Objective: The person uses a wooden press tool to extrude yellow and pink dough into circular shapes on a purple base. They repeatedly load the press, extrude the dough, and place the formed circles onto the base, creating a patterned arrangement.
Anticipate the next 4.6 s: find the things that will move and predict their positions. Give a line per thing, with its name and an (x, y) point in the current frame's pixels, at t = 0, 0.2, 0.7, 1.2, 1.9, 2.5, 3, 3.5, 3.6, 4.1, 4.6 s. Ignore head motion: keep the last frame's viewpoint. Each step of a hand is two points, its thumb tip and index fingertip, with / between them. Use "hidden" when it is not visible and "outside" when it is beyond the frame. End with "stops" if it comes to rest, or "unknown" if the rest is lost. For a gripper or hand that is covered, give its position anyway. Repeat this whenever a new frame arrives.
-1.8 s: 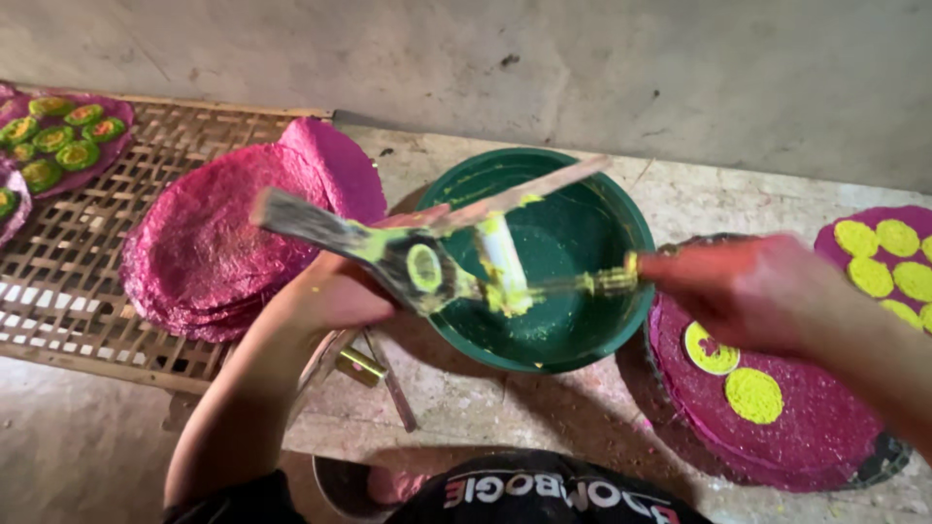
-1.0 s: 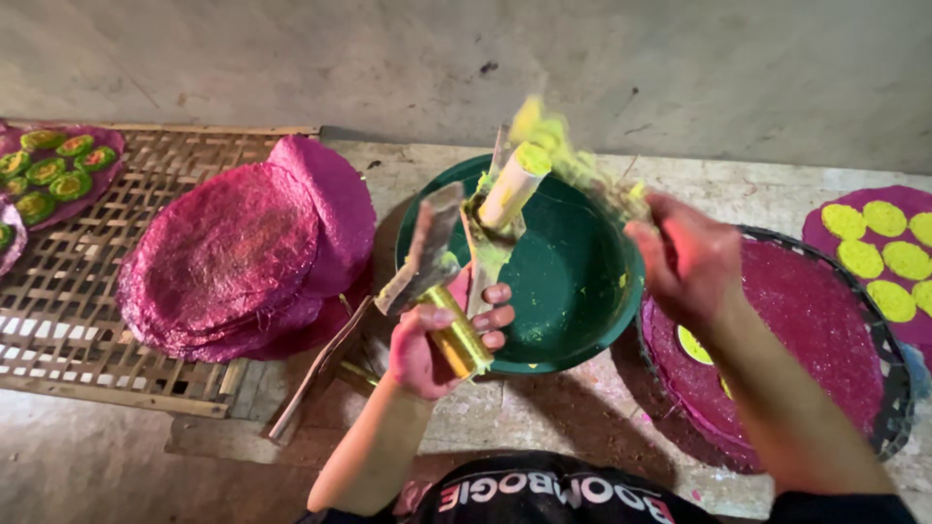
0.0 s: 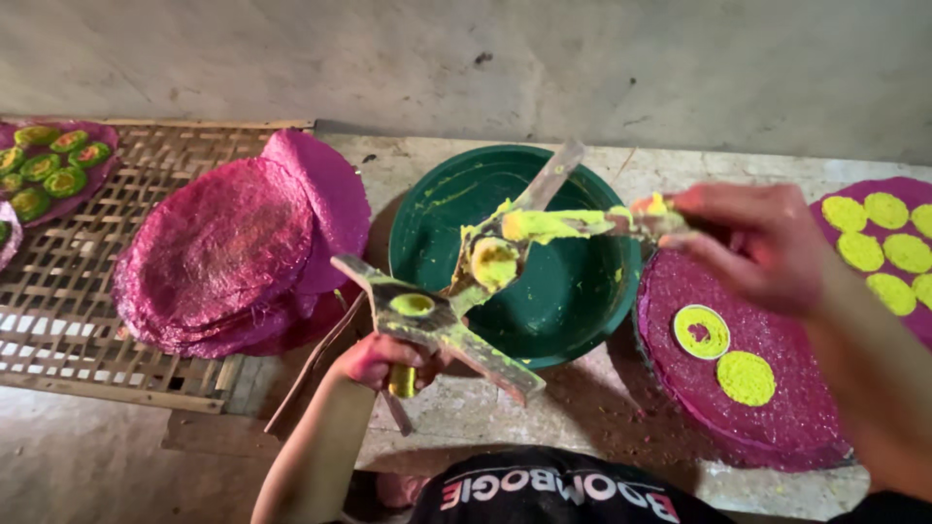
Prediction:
wooden press with yellow dough residue: (434, 309) (444, 309) (438, 305) (432, 282) (447, 267) (371, 250) (412, 242) (357, 253) (325, 253) (673, 365) (776, 391)
flat wooden spatula: (590, 223) (559, 262) (562, 263) (538, 279) (489, 283) (514, 302) (475, 284) (511, 296) (527, 283) (528, 272) (528, 272)
left hand: (410, 360)/(453, 326) (431, 372)/(447, 349) (438, 361)/(453, 341) (411, 341)/(453, 299) (447, 274)/(418, 219) (377, 245)/(369, 206) (418, 248)/(384, 216) (343, 261)/(351, 230) (361, 259)/(354, 241) (637, 412)/(655, 367) (805, 435)/(810, 403)
right hand: (662, 240)/(649, 215) (635, 296)/(618, 265) (624, 299)/(621, 265) (582, 308)/(574, 280) (517, 307)/(505, 277) (541, 321)/(534, 335) (517, 327)/(514, 312) (570, 321)/(557, 305) (578, 314)/(556, 289) (853, 306)/(757, 241) (831, 418)/(815, 352)

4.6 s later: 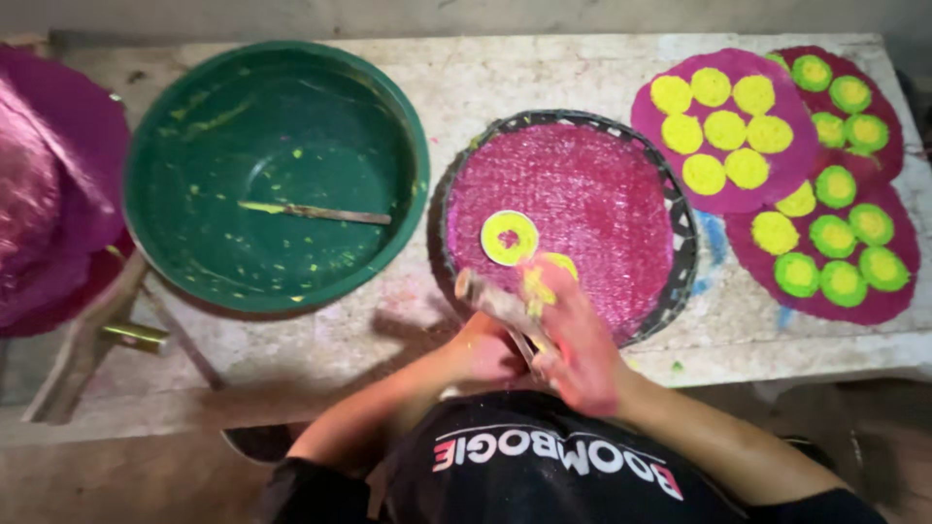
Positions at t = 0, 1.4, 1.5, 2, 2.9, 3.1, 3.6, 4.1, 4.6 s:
wooden press with yellow dough residue: (513, 317) (570, 178) (572, 178) (654, 169) (721, 206) (728, 202) (623, 183) (296, 163) (281, 183)
wooden press with brass barrel: (95, 332) (95, 332) (95, 332) (95, 332) (95, 332) (95, 332) (95, 332) (95, 332) (109, 310)
white ring mold: (508, 237) (508, 237) (508, 237) (523, 233) (509, 240) (512, 236) (310, 218) (304, 240) (304, 240)
left hand: (548, 355)/(563, 321) (492, 139)/(507, 144) (493, 174)/(502, 173) (528, 225)/(532, 191) (525, 270)/(499, 188) (531, 263)/(500, 181) (355, 244)/(241, 188) (209, 275)/(130, 257) (178, 307)/(168, 324)
right hand: (533, 345)/(530, 277) (615, 191)/(618, 218) (621, 193)/(621, 222) (687, 216)/(649, 245) (735, 275)/(678, 284) (740, 278)/(681, 286) (639, 252)/(610, 272) (367, 192)/(399, 186) (346, 197)/(374, 185)

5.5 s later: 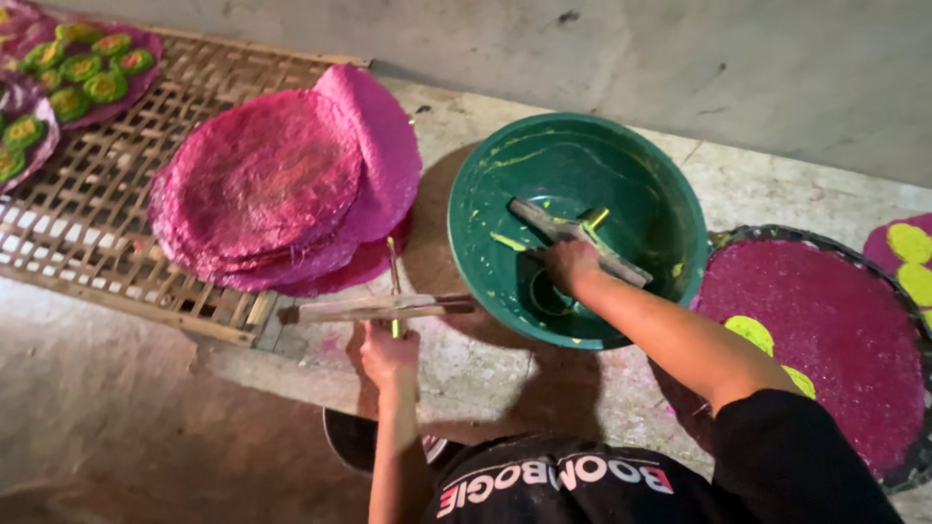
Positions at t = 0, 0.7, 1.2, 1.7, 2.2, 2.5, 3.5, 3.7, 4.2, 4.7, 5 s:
wooden press with brass barrel: (386, 309) (491, 211) (558, 256) stops
flat wooden spatula: (524, 249) (621, 229) (739, 280) (620, 280) (718, 393) (647, 315) (646, 296) (675, 376) (659, 375) (650, 353) (696, 444)
thin wooden stick: (393, 277) (540, 155) (593, 272) (610, 265) stops
left hand: (411, 330)/(373, 316) (502, 250)/(489, 210) (531, 282)/(535, 243) (506, 298)/(488, 279) (501, 291)/(481, 272) (494, 292)/(457, 268) (640, 352)/(643, 327) (643, 357)/(649, 341) (646, 387)/(667, 394) (645, 362)/(653, 358) (696, 444)/(703, 438)
right hand: (554, 264)/(548, 261) (647, 266)/(658, 269) (709, 346)/(699, 348) (657, 329)/(656, 303) (750, 463)/(726, 455) (667, 369)/(655, 375) (670, 348)/(651, 350) (694, 417)/(674, 416) (669, 411)/(659, 433) (658, 382)/(645, 408) (705, 451)/(701, 485)

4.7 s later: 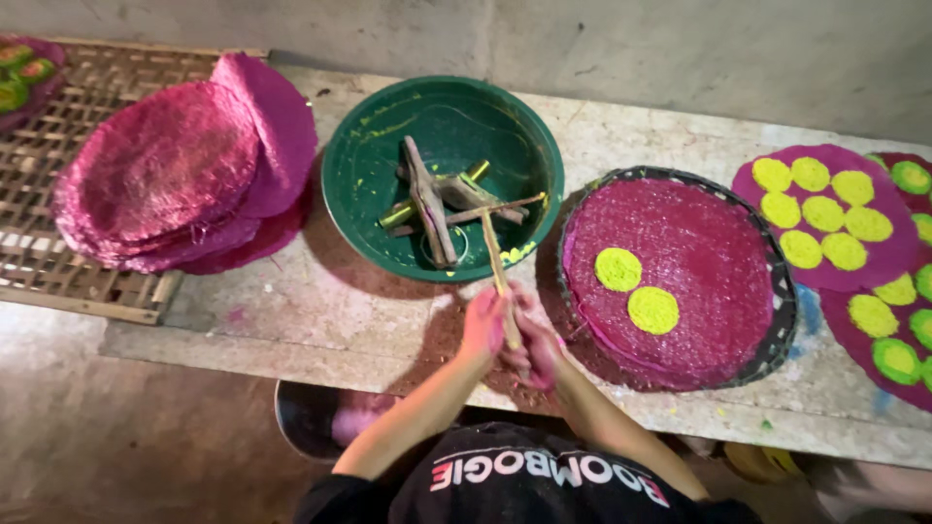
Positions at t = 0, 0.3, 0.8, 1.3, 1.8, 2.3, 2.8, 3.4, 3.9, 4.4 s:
flat wooden spatula: (499, 279) (547, 357) (530, 357) (667, 234) (681, 170) stops
green plastic basin: (441, 179) (441, 179) (441, 179) (426, 176) (298, 233) outside (357, 411) (380, 275) (361, 237) (361, 237)
gray basin of pink dough: (341, 419) (341, 419) (341, 419) (341, 419) (341, 419) (341, 419) (341, 419) (341, 419) (329, 344) (339, 370)
left hand: (511, 295)/(521, 292) (557, 362)/(565, 357) (527, 355)/(536, 353) (414, 249)/(420, 246) (258, 428)/(261, 434) outside (349, 464)/(351, 465) (400, 391)/(397, 386) (355, 412)/(346, 419) (293, 422)/(308, 422)
right hand: (525, 312)/(512, 335) (571, 369)/(564, 397) (553, 369)/(546, 391) (698, 253)/(709, 246) (561, 237)/(539, 224) (456, 427)/(450, 435) (409, 383)/(407, 385) (388, 285)/(394, 286) (378, 292)/(407, 272) (399, 344)/(406, 335)

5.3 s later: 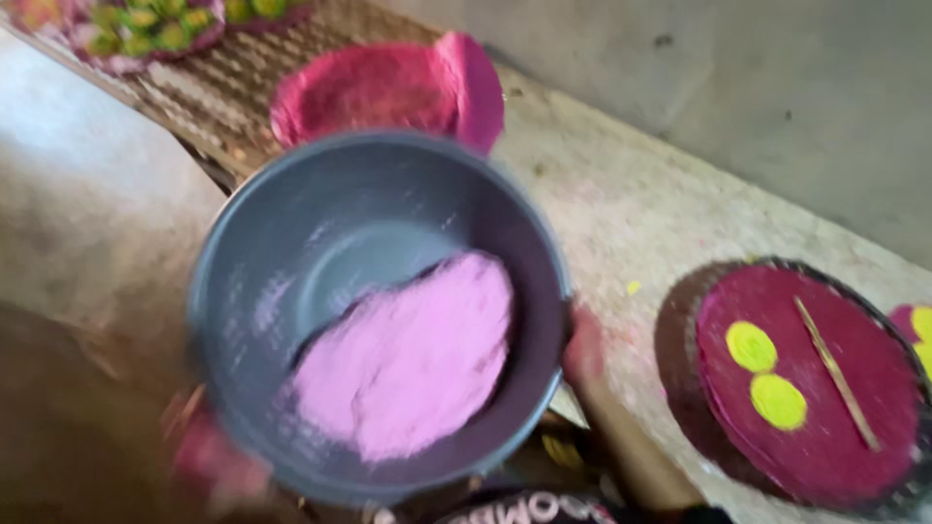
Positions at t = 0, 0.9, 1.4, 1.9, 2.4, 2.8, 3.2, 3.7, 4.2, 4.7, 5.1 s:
flat wooden spatula: (836, 373) (836, 373) (836, 373) (836, 373) (836, 373) (836, 373) (836, 373) (836, 373) (802, 400) (852, 308) (520, 348)
gray basin of pink dough: (379, 313) (578, 284) (570, 302) (562, 320) (560, 254) stops
wooden press with white plunger: hidden hidden (447, 89) (481, 64) (507, 73) (519, 316) (677, 520) (671, 420) (640, 366) (494, 254) (466, 284)
left hand: (285, 312)/(321, 298) (422, 135)/(419, 134) (451, 83)/(442, 92) (493, 67)/(492, 68) outside (541, 331)/(549, 319) (646, 480)/(686, 482) (615, 429)/(644, 455) (632, 418)/(643, 394) (512, 300)/(508, 263) (478, 321)/(484, 294)
right hand: (578, 306)/(556, 310) (726, 382)/(744, 378) unknown

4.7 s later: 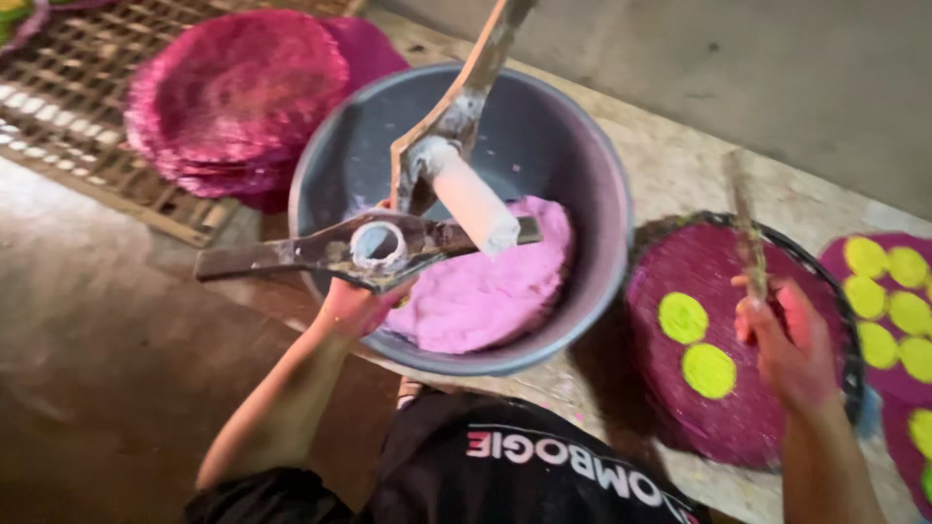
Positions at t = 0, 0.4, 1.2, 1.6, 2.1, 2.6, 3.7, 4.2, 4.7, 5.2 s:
flat wooden spatula: (748, 233) (421, 336) (448, 260) (438, 309) (525, 287) (429, 254) (424, 214) (384, 167) (400, 212) (418, 313)
wooden press with white plunger: (390, 233) (370, 268) (338, 258) (334, 255) (359, 235) (417, 251) (389, 215) (337, 182) (357, 170) (382, 207)
left hand: (417, 279)/(408, 239) (388, 305)/(391, 275) (322, 256)/(322, 228) (328, 254)/(327, 220) (386, 234)/(351, 189) (394, 229)/(420, 227) (413, 230)/(404, 197) (310, 158)/(327, 133) (364, 163)/(355, 127) (372, 249)/(401, 239)
right hand: (748, 303)/(741, 293) (513, 305)/(453, 265) (489, 280)/(478, 259) (462, 338)/(465, 332) (562, 300)/(540, 291) (454, 272)/(450, 258) (491, 248)/(477, 230) (454, 229)/(438, 182) (430, 256)/(427, 225) (477, 235)/(512, 161)

